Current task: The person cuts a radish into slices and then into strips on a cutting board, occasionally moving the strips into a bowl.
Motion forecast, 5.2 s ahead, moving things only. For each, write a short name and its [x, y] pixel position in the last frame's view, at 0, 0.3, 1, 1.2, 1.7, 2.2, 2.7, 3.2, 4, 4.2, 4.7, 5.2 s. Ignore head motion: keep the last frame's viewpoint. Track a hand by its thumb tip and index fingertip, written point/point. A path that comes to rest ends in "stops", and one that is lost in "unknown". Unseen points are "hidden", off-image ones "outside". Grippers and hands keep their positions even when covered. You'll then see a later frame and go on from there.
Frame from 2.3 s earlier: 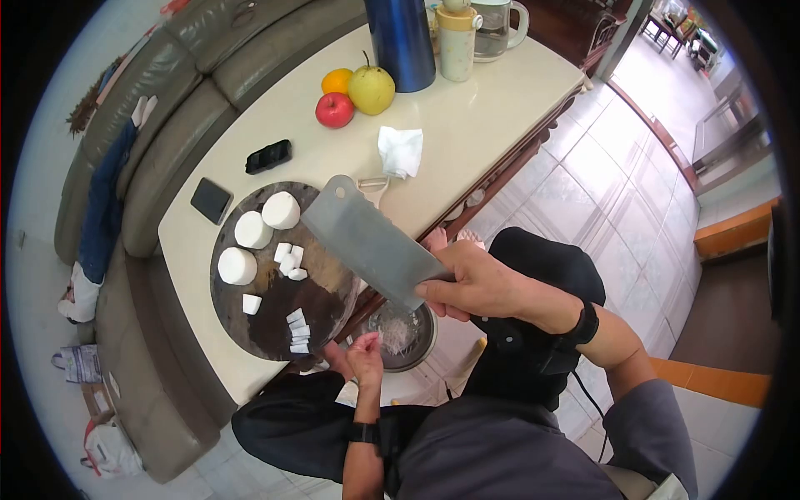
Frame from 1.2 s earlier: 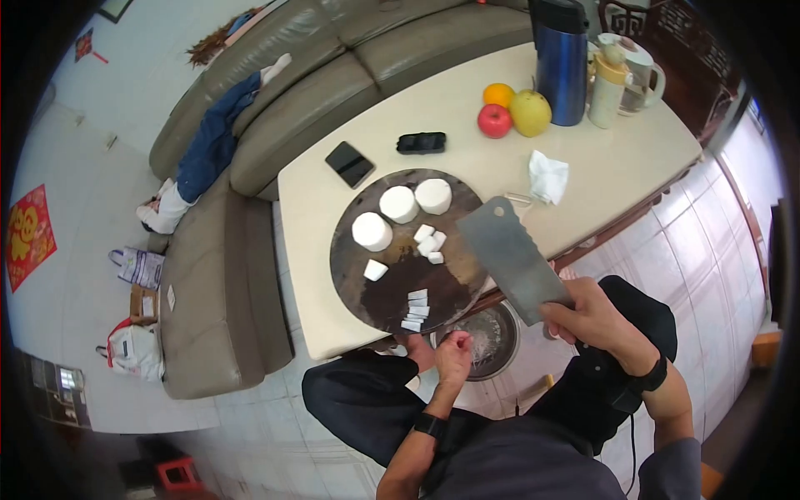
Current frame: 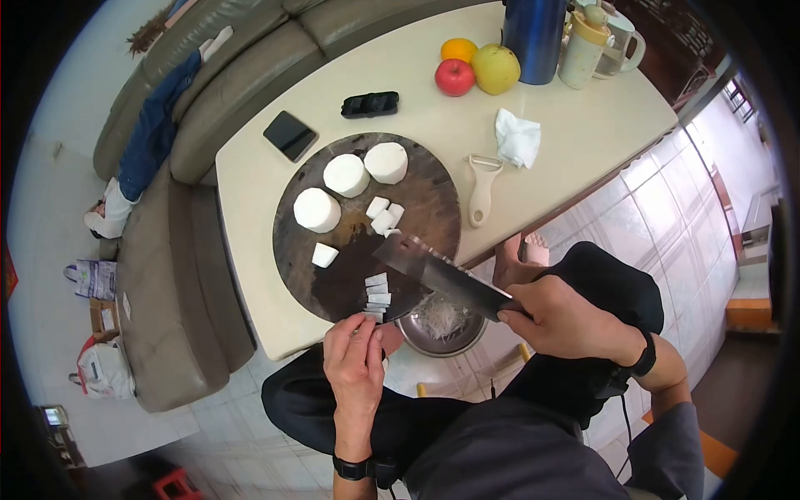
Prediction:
steel cleaver: [440, 272] [403, 284] [364, 290] [354, 286] [356, 294] [360, 294] [357, 290] [357, 280] [360, 293] stops
thin white radish slices and strips: [378, 296] [377, 291] [375, 282] [375, 278] [381, 285] [385, 285] [383, 284] [383, 275] [384, 284] stops
left hand: [375, 333]/[370, 318] [391, 309]/[386, 292] [389, 317]/[387, 304] [389, 315]/[386, 305] [394, 320]/[390, 310] [391, 317]/[386, 310] [390, 316]/[384, 300] [388, 314]/[382, 296] [387, 320]/[384, 303] stops
right hand: [506, 320]/[518, 315] [493, 300]/[485, 288] [444, 295]/[434, 279] [432, 295]/[425, 276] [435, 298]/[424, 280] [435, 302]/[429, 283] [441, 300]/[426, 282] [433, 294]/[425, 274] [437, 303]/[433, 287] [442, 306]/[436, 291] [442, 308]/[438, 290] [442, 306]/[428, 288]

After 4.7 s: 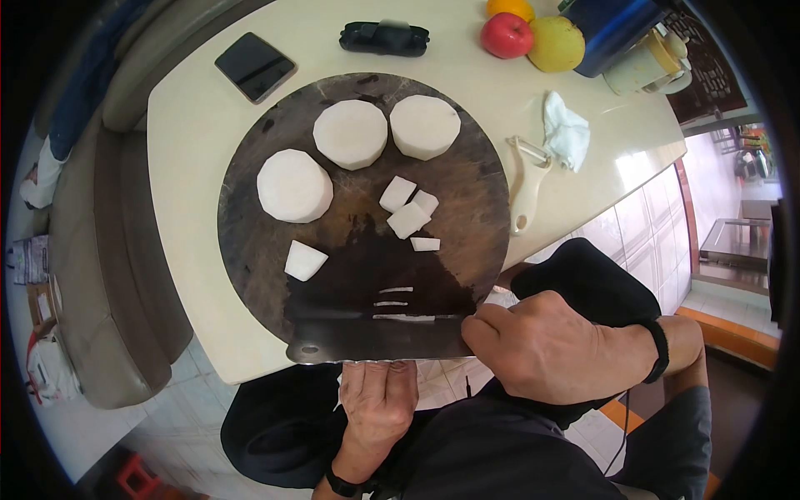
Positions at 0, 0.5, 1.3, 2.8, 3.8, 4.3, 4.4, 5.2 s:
left hand: [400, 353]/[399, 337] [400, 356]/[398, 337] [398, 356]/[399, 341] [398, 362]/[399, 352] stops
right hand: [498, 360]/[499, 339] [496, 355]/[486, 336] [495, 360]/[494, 346] [502, 375]/[497, 360] [488, 382]/[489, 368] [481, 378]/[481, 367] [485, 380]/[487, 367] [493, 388]/[491, 373]

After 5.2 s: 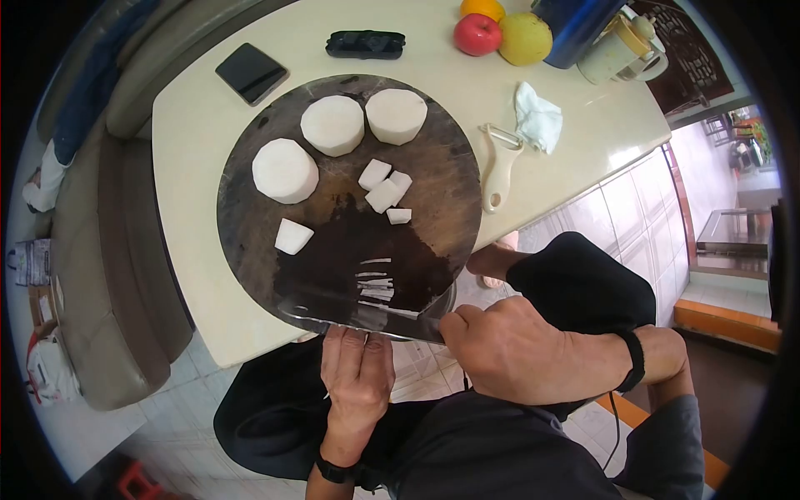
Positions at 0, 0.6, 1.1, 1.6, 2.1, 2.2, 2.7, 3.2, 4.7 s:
right hand: [472, 354]/[468, 337] [472, 352]/[465, 336] [449, 339]/[446, 328] [471, 352]/[466, 338] [469, 352]/[463, 337] [463, 354]/[456, 339] [479, 352]/[471, 336] [468, 352]/[460, 335] [477, 366]/[470, 346]

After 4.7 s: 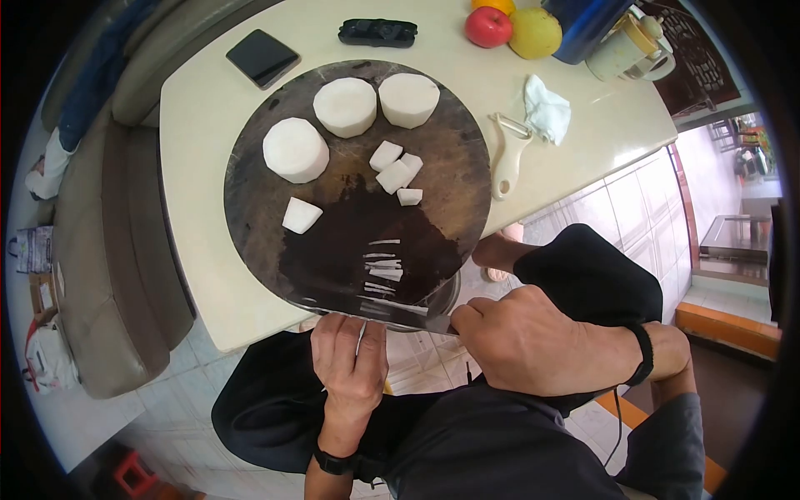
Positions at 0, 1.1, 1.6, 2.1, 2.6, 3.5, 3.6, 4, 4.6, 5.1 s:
steel cleaver: [371, 312] [375, 320] [368, 323] [367, 325] [354, 318] [361, 319] [365, 323] [352, 316] [350, 319] [365, 284]
thin white radish slices and strips: [385, 272] [383, 275] [382, 275] [382, 276] [383, 277] [382, 277] [381, 278] [381, 277] [381, 278] [365, 314]
left hand: [376, 327]/[375, 318] [365, 332]/[368, 321] [362, 336]/[369, 317] [368, 332]/[372, 320] [368, 336]/[372, 324] [371, 334]/[370, 327] [371, 332]/[371, 325] [369, 333]/[371, 327] [371, 331]/[369, 328] [316, 329]/[320, 306]
right hand: [485, 351]/[478, 330] [488, 353]/[482, 334] [477, 355]/[477, 337] [477, 356]/[475, 339] [462, 348]/[458, 333] [474, 352]/[469, 336] [475, 355]/[470, 338] [466, 350]/[456, 334] [462, 351]/[452, 335] [457, 354]/[472, 351]

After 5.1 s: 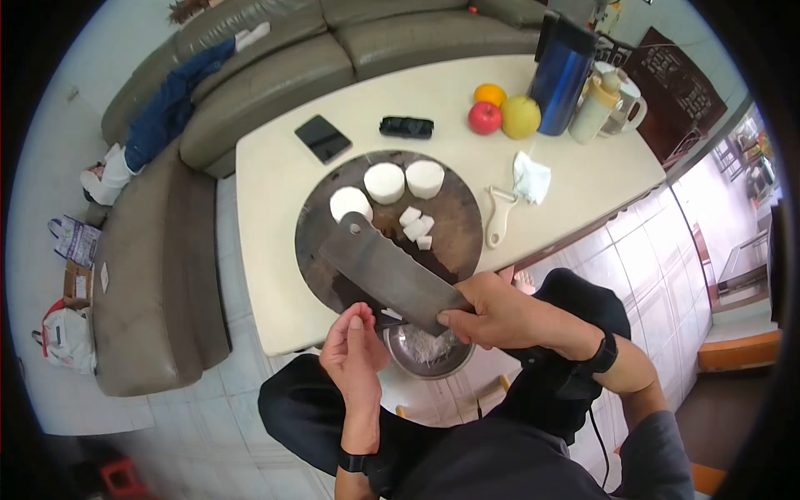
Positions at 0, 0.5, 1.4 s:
steel cleaver: [391, 275] [418, 309] [427, 326]
thin white radish slices and strips: [390, 314] [402, 338] [396, 330]
left hand: [356, 320]/[360, 306] [376, 337]/[389, 322] [373, 329]/[381, 320]
right hand: [446, 322]/[459, 327] [458, 352]/[474, 362] [492, 356]/[493, 349]

